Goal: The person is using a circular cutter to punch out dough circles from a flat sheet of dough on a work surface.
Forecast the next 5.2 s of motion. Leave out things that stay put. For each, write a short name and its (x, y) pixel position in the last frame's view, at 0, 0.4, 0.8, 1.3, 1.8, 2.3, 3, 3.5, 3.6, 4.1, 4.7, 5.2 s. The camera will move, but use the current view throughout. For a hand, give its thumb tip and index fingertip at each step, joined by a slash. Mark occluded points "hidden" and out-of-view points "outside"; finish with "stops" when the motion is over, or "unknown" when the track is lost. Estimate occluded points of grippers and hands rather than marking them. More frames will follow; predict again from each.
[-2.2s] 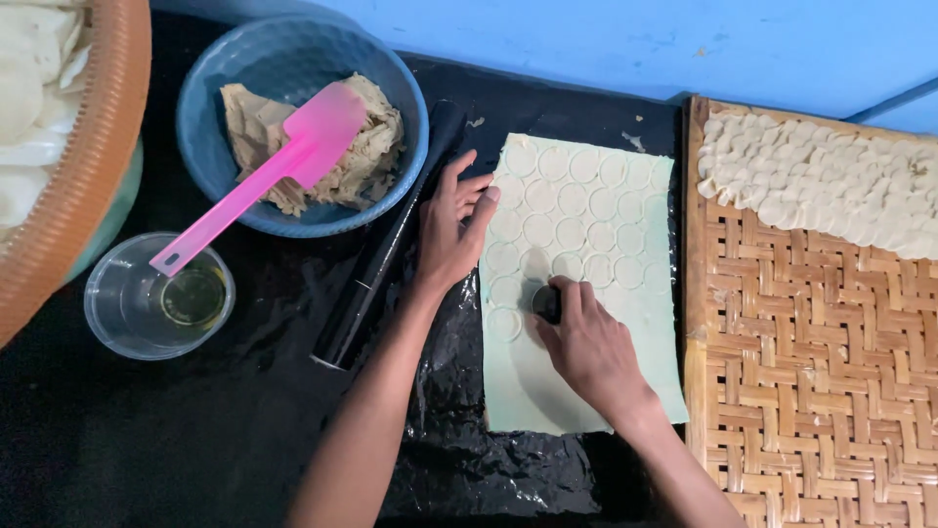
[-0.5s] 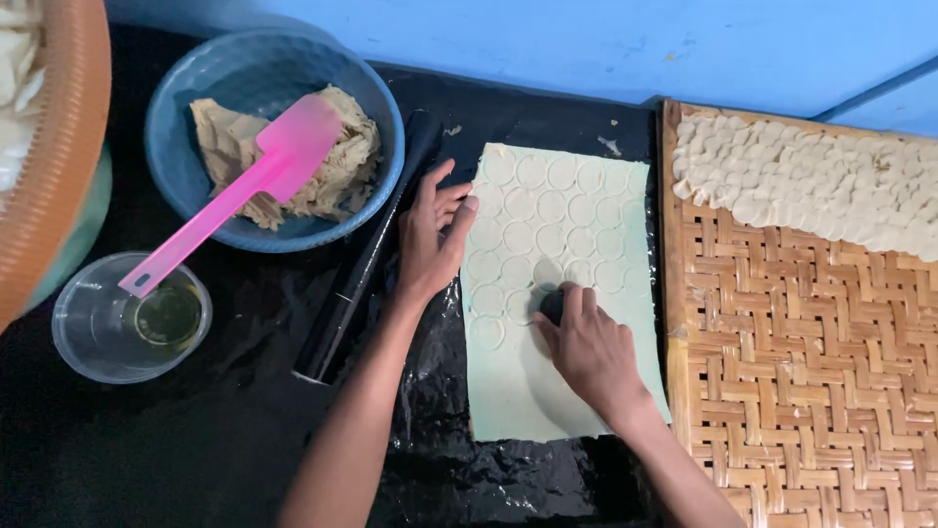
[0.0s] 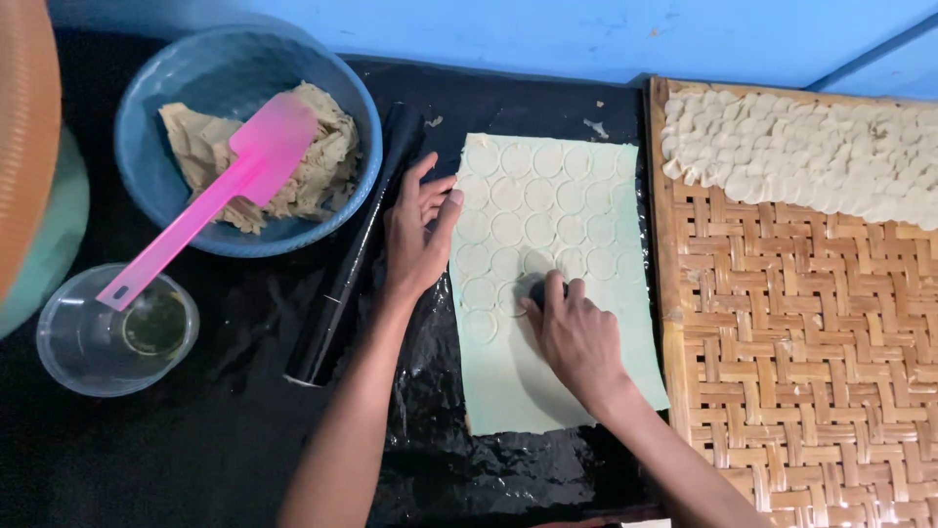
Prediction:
small black circular cutter: (539, 293) (587, 294) (580, 305) (575, 304) (594, 303) (617, 308) (615, 303) (639, 231) (639, 231) (632, 298) (607, 306) (639, 314)
flat dough sheet on pale green plastic: (554, 283) (554, 283) (554, 283) (554, 283) (554, 283) (554, 283) (554, 283) (556, 295) (557, 292) (526, 274) stops
left hand: (458, 194)/(435, 155) (459, 196)/(439, 157) (458, 198)/(437, 159) (458, 198)/(437, 159) (461, 200)/(438, 160) (462, 200)/(441, 160) (461, 203)/(441, 163) (466, 197)/(449, 164) (472, 196)/(450, 160) (458, 174)/(434, 133) stops
right hand: (525, 305)/(558, 289) (569, 303)/(597, 280) (564, 317)/(592, 287) (561, 314)/(590, 291) (583, 307)/(610, 292) (602, 320)/(629, 290) (599, 306)/(632, 298) (636, 214)/(643, 245) (642, 209)/(631, 231) (615, 307)/(643, 284) (591, 308)/(625, 306) (630, 316)/(659, 303)

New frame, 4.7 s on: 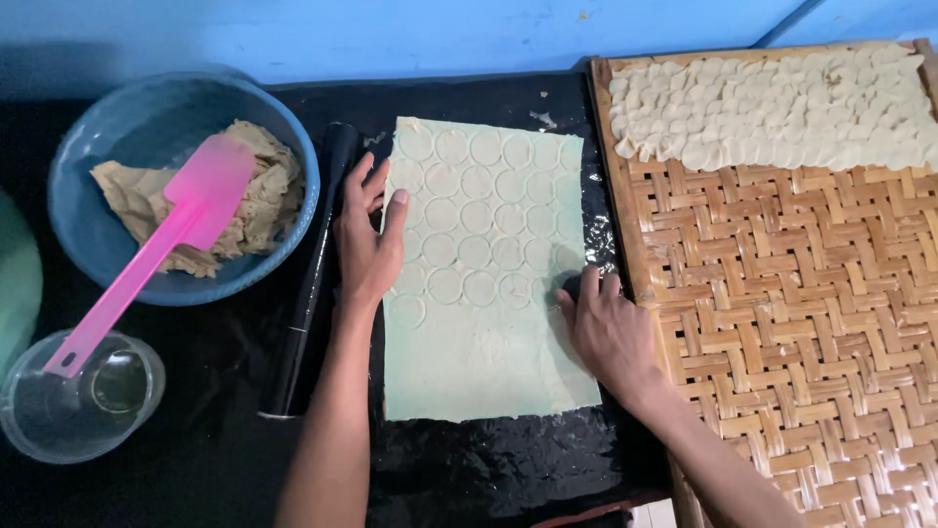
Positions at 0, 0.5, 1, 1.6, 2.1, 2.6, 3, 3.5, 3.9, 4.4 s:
small black circular cutter: (575, 289) (603, 292) (566, 382) (451, 285) (449, 282) (457, 282) (495, 286) (482, 288) (485, 289) (530, 290)
flat dough sheet on pale green plastic: (490, 271) (490, 271) (488, 240) (481, 236) stops
left hand: (400, 194)/(371, 154) (399, 192)/(367, 153) (398, 195)/(346, 148) stops
right hand: (559, 294)/(593, 286) (594, 297)/(622, 278) (558, 389)/(570, 365) (445, 307)/(461, 266) (433, 300)/(462, 271) (450, 291)/(469, 263) (487, 307)/(503, 267) (471, 301)/(495, 271) (470, 309)/(488, 276) (520, 303)/(543, 268)

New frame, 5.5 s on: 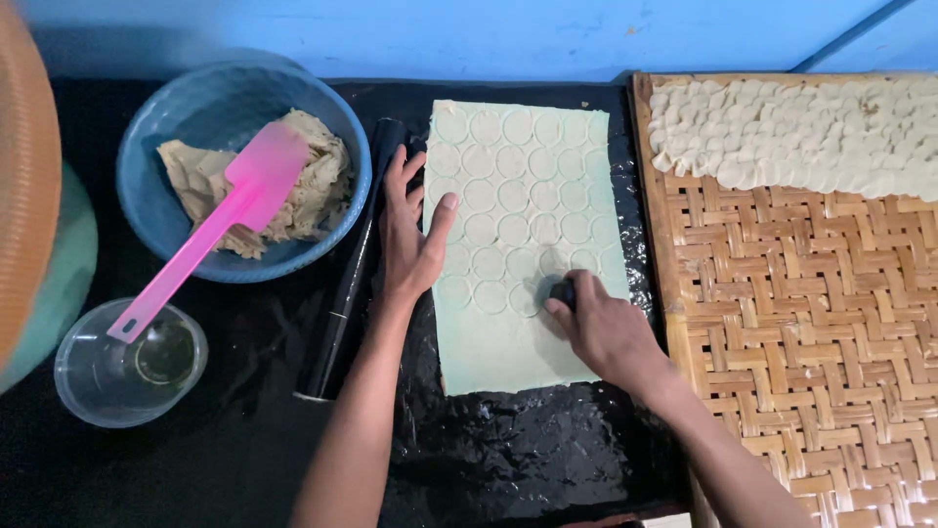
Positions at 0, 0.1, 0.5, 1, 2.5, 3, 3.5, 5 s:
small black circular cutter: (563, 293) (592, 289) (595, 302) (591, 300) (465, 339) (439, 323) (443, 323) (494, 327)
left hand: (451, 196)/(400, 146) (451, 198)/(401, 148) (453, 200)/(404, 150) (454, 200)/(403, 153) (441, 198)/(393, 151) (434, 199)/(373, 147) (432, 198)/(374, 146) (441, 199)/(384, 149)
right hand: (553, 307)/(579, 285) (576, 298)/(601, 278) (580, 315)/(607, 284) (570, 307)/(604, 294) (452, 360)/(473, 312) (429, 340)/(458, 306) (431, 341)/(455, 306) (484, 344)/(505, 307)

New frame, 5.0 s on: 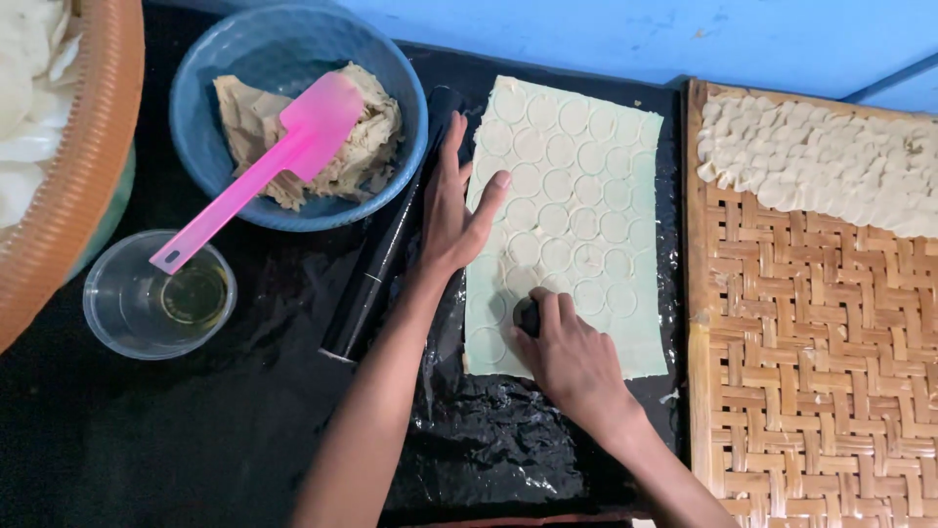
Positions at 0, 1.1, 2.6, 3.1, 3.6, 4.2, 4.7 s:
small black circular cutter: (528, 315) (531, 336) (551, 328) (543, 327) (594, 329) (584, 342) (577, 344)
right hand: (515, 330)/(541, 297) (518, 352)/(543, 319) (538, 346)/(559, 309) (528, 342)/(552, 314) (582, 347)/(596, 311) (572, 360)/(597, 320) (561, 356)/(592, 331)

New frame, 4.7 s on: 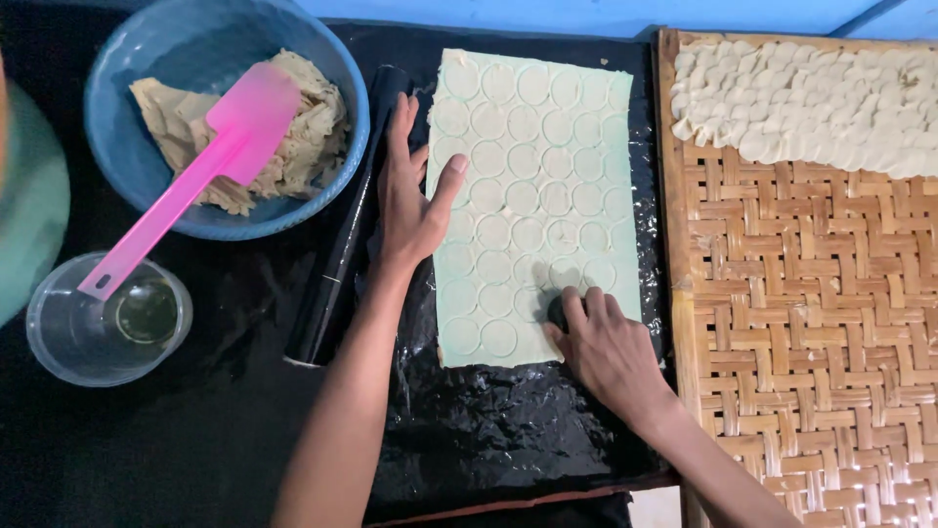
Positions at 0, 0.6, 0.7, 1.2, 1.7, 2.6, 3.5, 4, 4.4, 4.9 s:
small black circular cutter: (560, 311) (588, 303) (577, 319) (530, 341) (526, 344) (599, 314) (652, 331) (587, 351) (581, 351) (637, 351)
right hand: (544, 325)/(574, 296) (570, 315)/(596, 293) (562, 330)/(591, 302) (510, 358)/(541, 325) (517, 355)/(542, 327) (581, 321)/(616, 305) (636, 341)/(668, 314) (571, 366)/(602, 334) (568, 363)/(605, 337) (622, 357)/(651, 339)

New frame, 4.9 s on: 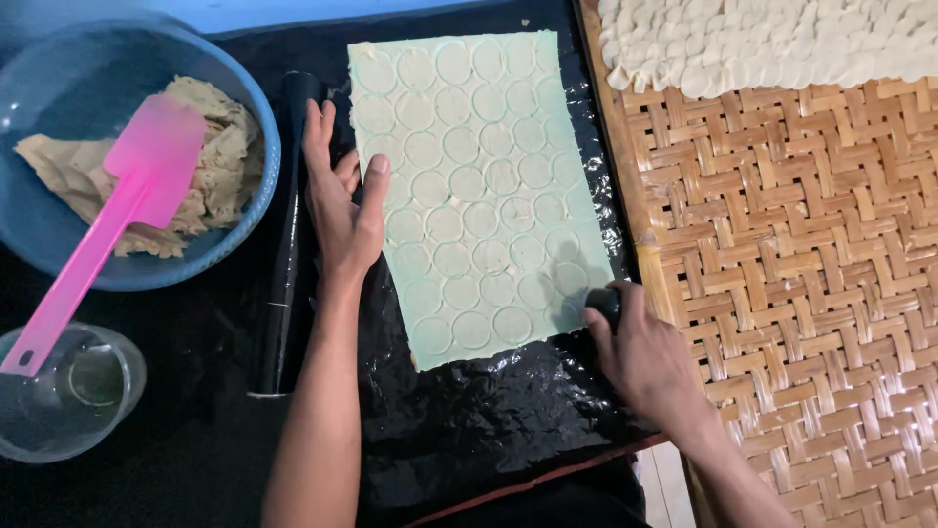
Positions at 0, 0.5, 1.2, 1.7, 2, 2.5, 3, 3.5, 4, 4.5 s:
small black circular cutter: (602, 305) (597, 295) (606, 283) (586, 242) (581, 246) (609, 213) (591, 231) (553, 173) (394, 155) (379, 157)
flat dough sheet on pale green plastic: (478, 195) (478, 195) (478, 195) (478, 195) (478, 195) (474, 206) (474, 238) (476, 252) (466, 250) (466, 250)
left hand: (380, 157)/(308, 102) (377, 159)/(305, 102) (375, 156)/(305, 100) (373, 155)/(299, 97) (373, 158)/(299, 99) (339, 153)/(282, 99) (304, 206)/(332, 169) (322, 217)/(347, 178) (353, 226)/(316, 180) (351, 230)/(307, 180)
right hand: (587, 315)/(615, 290) (585, 310)/(612, 279) (593, 291)/(625, 270) (573, 260)/(600, 234) (568, 252)/(602, 238) (585, 212)/(620, 216) (581, 224)/(611, 230) (534, 177)/(568, 153) (387, 182)/(397, 125) (375, 182)/(387, 133)

